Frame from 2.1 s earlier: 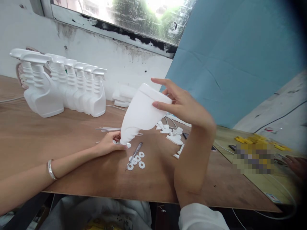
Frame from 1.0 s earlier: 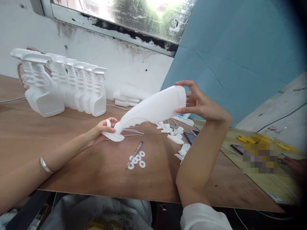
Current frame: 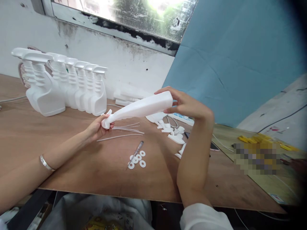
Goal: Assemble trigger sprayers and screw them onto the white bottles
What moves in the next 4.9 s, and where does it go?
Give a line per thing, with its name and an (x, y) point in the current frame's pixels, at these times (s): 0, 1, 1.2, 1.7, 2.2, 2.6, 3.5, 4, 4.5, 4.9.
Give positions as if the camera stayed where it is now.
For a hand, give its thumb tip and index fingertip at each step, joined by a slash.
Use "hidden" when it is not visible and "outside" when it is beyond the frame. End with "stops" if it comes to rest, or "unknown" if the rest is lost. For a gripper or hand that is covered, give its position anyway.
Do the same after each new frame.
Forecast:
white plastic spray bottle: (143, 107) (133, 125) (134, 127) (137, 127) (137, 128) (137, 127) (134, 126) (134, 126) (130, 125) (131, 126)
white trigger sprayer head: (106, 121) (101, 110) (103, 113) (105, 116) (105, 117) (106, 119) (99, 114) (98, 113) (94, 109) (95, 108)
left hand: (111, 116)/(113, 117) (107, 116)/(104, 111) (108, 116)/(106, 113) (112, 120)/(111, 118) (114, 120)/(113, 121) (114, 124)/(112, 119) (107, 115)/(105, 116) (106, 114)/(104, 112) (104, 108)/(104, 112) (109, 112)/(108, 112)
right hand: (166, 111)/(156, 95) (146, 129)/(144, 128) (148, 129)/(145, 130) (151, 128)/(148, 127) (153, 128)/(150, 127) (153, 128)/(150, 127) (148, 131)/(148, 124) (148, 130)/(146, 125) (143, 135)/(145, 125) (142, 136)/(144, 126)

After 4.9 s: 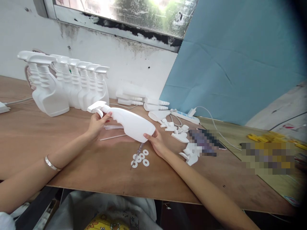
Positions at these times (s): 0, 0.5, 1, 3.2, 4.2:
white plastic spray bottle: (133, 125) (128, 126) (128, 126) (138, 132) (130, 130)
white trigger sprayer head: (97, 107) (89, 107) (90, 105) (98, 112) (104, 101)
left hand: (111, 111)/(110, 112) (103, 107)/(102, 108) (105, 106)/(107, 108) (111, 119)/(109, 115) (109, 112)/(107, 102)
right hand: (145, 134)/(147, 125) (139, 140)/(143, 131) (142, 136)/(142, 133) unknown

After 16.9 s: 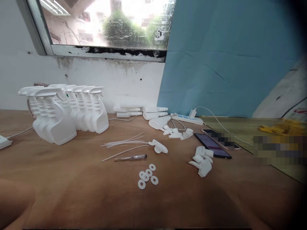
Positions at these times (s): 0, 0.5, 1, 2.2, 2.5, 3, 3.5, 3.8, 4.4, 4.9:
white trigger sprayer head: (159, 146) (159, 146) (156, 145) (135, 162) stops
white ring gasket: (145, 178) (145, 178) (145, 176) (137, 161) stops

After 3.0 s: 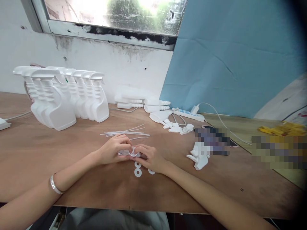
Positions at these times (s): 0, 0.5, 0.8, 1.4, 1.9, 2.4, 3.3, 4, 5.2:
white trigger sprayer head: (131, 152) (130, 152) (131, 152) (132, 152) (132, 152) (134, 153) (137, 154) stops
thin white dip tube: (138, 138) (138, 138) (138, 138) (138, 138) (138, 138) (138, 138) (132, 139) (128, 137) (162, 125)
right hand: (135, 159)/(133, 155) (135, 157)/(133, 155) (134, 157)/(133, 155) (135, 158)/(136, 148) (134, 157)/(136, 148) (134, 157)/(135, 148) (148, 139)/(144, 137) (149, 139)/(145, 139) (140, 143)/(139, 146)

